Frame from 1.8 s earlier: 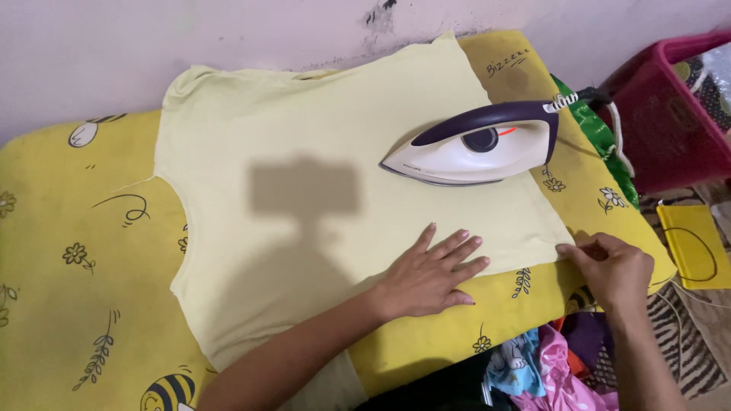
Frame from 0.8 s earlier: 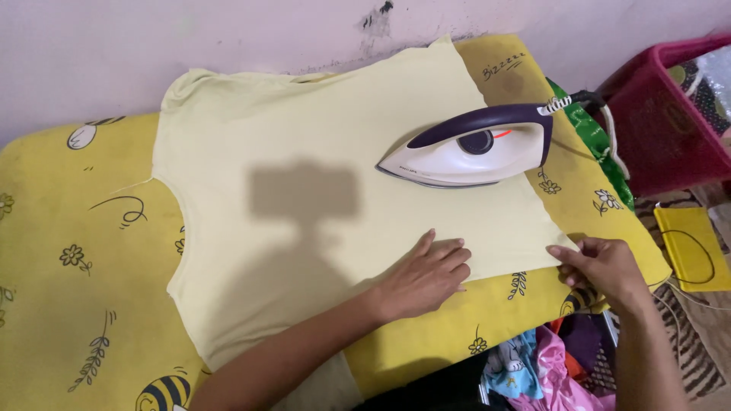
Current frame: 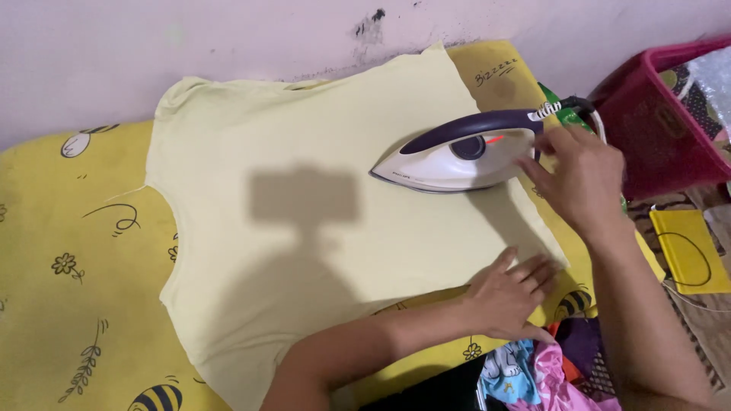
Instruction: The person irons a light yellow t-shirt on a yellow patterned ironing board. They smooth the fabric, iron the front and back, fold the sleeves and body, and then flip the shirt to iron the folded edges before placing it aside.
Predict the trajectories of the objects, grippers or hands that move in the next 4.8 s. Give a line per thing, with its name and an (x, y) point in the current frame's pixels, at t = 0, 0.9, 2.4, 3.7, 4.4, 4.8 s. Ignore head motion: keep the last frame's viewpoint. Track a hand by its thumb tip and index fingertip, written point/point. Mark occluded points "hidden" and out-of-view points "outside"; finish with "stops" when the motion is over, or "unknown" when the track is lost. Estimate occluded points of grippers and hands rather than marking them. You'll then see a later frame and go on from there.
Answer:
white and purple iron: (464, 155) (473, 168) (517, 248) (522, 246) (402, 237) (404, 266)
left hand: (557, 347)/(559, 275) (553, 357)/(579, 294) (352, 327)/(366, 319) (360, 326)/(355, 332) (196, 341)/(159, 344) (241, 340)/(226, 337)
right hand: (520, 157)/(539, 149) (434, 176)/(474, 145) (481, 264)/(526, 240) (493, 258)/(538, 239) (361, 249)/(397, 216) (365, 283)/(402, 252)

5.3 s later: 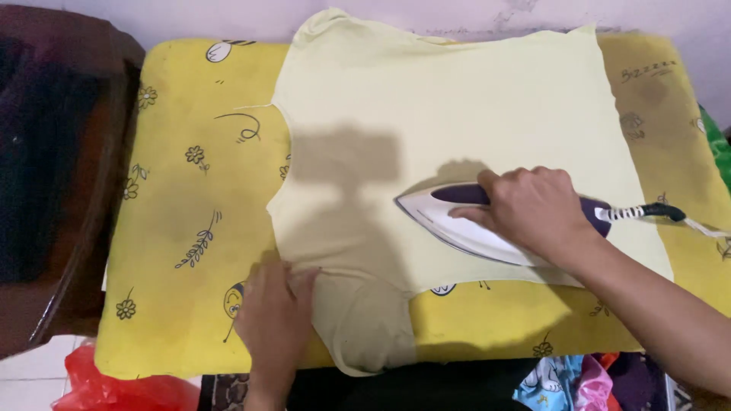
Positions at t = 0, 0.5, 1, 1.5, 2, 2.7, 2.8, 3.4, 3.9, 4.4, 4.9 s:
white and purple iron: (500, 224) (382, 200) (352, 219) (360, 232) (410, 219) (367, 167) (398, 203) (516, 220) (583, 246) (468, 204) (500, 236)
light yellow t-shirt: (445, 166) (438, 168) (428, 171) (427, 171) (424, 167) (418, 169) (420, 167) (423, 161) (424, 157) (431, 159) (434, 163)
left hand: (312, 269)/(284, 266) (289, 256)/(261, 247) (283, 281)/(240, 248) (284, 283)/(227, 256) (284, 285)/(228, 258) (282, 285)/(229, 258) (284, 285)/(230, 257) (284, 283)/(224, 256) (286, 284)/(227, 254) (411, 296)/(394, 300) (384, 327)/(389, 324)
right hand: (452, 214)/(499, 194) (344, 202)/(369, 179) (311, 224)/(337, 197) (323, 245)/(346, 219) (370, 232)/(411, 206) (319, 166)/(362, 143) (365, 220)/(399, 190) (486, 238)/(526, 222) (547, 259)/(593, 244) (429, 208)/(469, 185) (458, 268)/(500, 236)

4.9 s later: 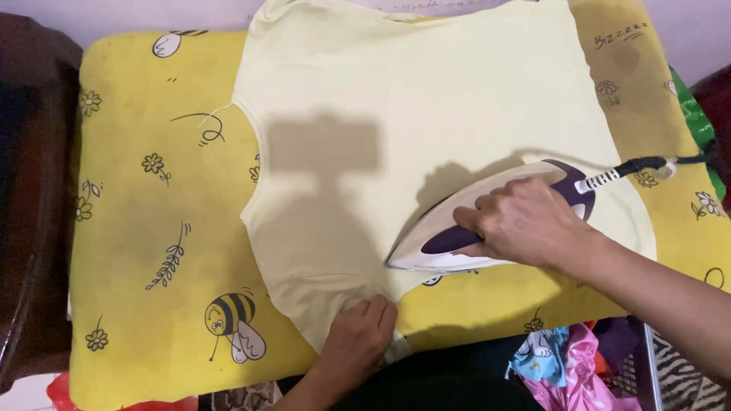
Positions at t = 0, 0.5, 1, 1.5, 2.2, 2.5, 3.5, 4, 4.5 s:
white and purple iron: (491, 223) (531, 183) (623, 236) (591, 162) (598, 197) (622, 218) (363, 222) (444, 228) (320, 88)
light yellow t-shirt: (417, 151) (411, 151) (403, 149) (409, 151) (409, 151) (415, 152) (425, 158) stops
left hand: (380, 326)/(386, 323) (379, 325)/(383, 319) (382, 321)/(380, 324) (346, 260)/(327, 219) (316, 258)/(286, 214) (278, 264)/(243, 233) (281, 278)/(206, 243) (278, 283)/(254, 240) (277, 282)/(264, 245)
right hand: (451, 260)/(492, 223) (491, 202)/(532, 183) (589, 252)/(635, 245) (553, 152)/(595, 140) (560, 195)/(602, 176) (583, 219)/(620, 198) (325, 230)/(351, 199) (398, 224)/(435, 199) (273, 75)/(306, 48)

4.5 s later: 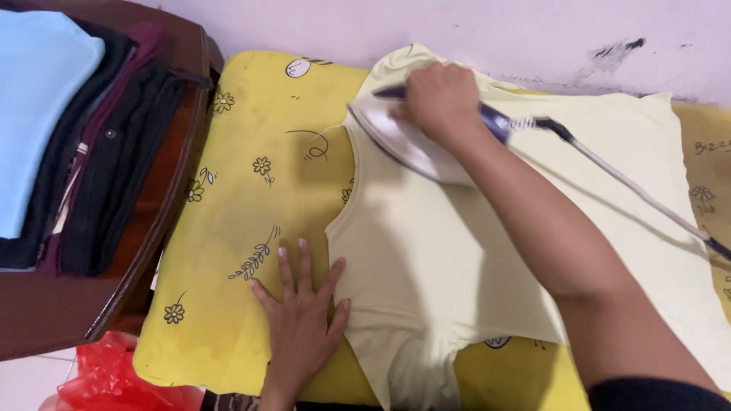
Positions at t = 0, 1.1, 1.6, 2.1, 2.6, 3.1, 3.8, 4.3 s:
white and purple iron: (425, 132) (532, 136) (649, 253) (654, 217) (590, 209) (548, 120) (487, 114) (636, 163)
light yellow t-shirt: (508, 219) (497, 218) (493, 218) (504, 218) (481, 229) (488, 223) (496, 227) (488, 224)
left hand: (347, 301)/(342, 262) (343, 300)/(338, 261) (342, 299)/(338, 260) (390, 207)/(386, 174) (450, 87)/(467, 89) (429, 53)/(393, 40) (389, 59)/(370, 64) (385, 59)/(368, 64)
right hand: (388, 113)/(422, 97) (492, 119)/(532, 100) (612, 224)/(663, 231) (616, 200)/(648, 193) (561, 209)/(585, 193) (512, 98)/(549, 82) (452, 105)/(478, 85) (624, 121)/(653, 136)

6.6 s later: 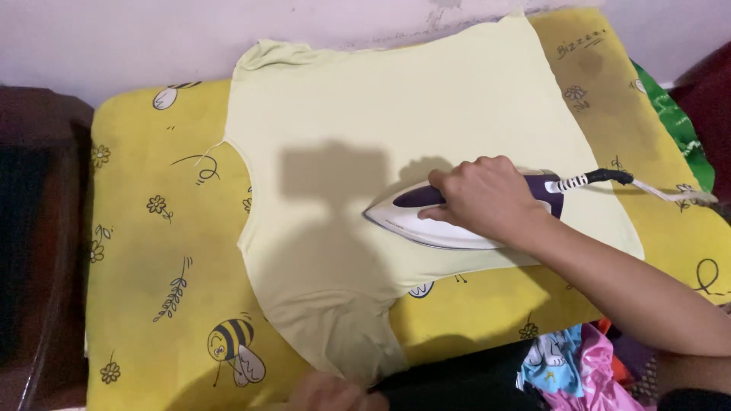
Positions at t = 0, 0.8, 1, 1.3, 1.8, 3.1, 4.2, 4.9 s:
white and purple iron: (463, 211) (472, 234) (475, 241) (553, 233) (632, 109) (640, 102) stops
light yellow t-shirt: hidden (401, 174) (401, 176) (392, 176) (401, 172) (401, 212) (406, 196) (421, 174)
right hand: (424, 219)/(458, 194) (442, 278)/(465, 240) (441, 278)/(468, 244) (510, 216)/(552, 208) (604, 70)/(667, 58) (649, 176)/(650, 163) (595, 206)/(605, 182) (606, 202)/(611, 181)

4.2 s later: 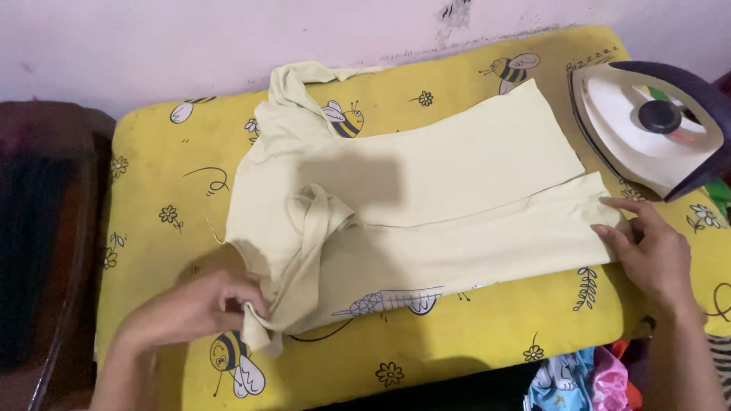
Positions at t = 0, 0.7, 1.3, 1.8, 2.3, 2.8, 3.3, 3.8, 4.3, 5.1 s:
light yellow t-shirt: (405, 211) (422, 190) (414, 215) (409, 221) (404, 230) (416, 222) (407, 162) (407, 165) (403, 171) (402, 165)
left hand: (246, 324)/(259, 319) (283, 177)/(273, 164) (243, 348)/(221, 278) (262, 356)/(214, 306) (233, 316)/(213, 274) (292, 142)/(279, 129) (350, 174)/(331, 123) (376, 192)/(366, 190) (388, 291)/(389, 246) (248, 315)/(259, 297)
right hand: (599, 228)/(610, 204) (611, 224)/(616, 203) (620, 240)/(631, 206) (618, 238)/(634, 203) (619, 220)/(616, 189) (513, 93)/(526, 87) (546, 123)/(527, 114) (557, 160)/(553, 136) (494, 181)/(509, 144) (491, 182)/(505, 142)

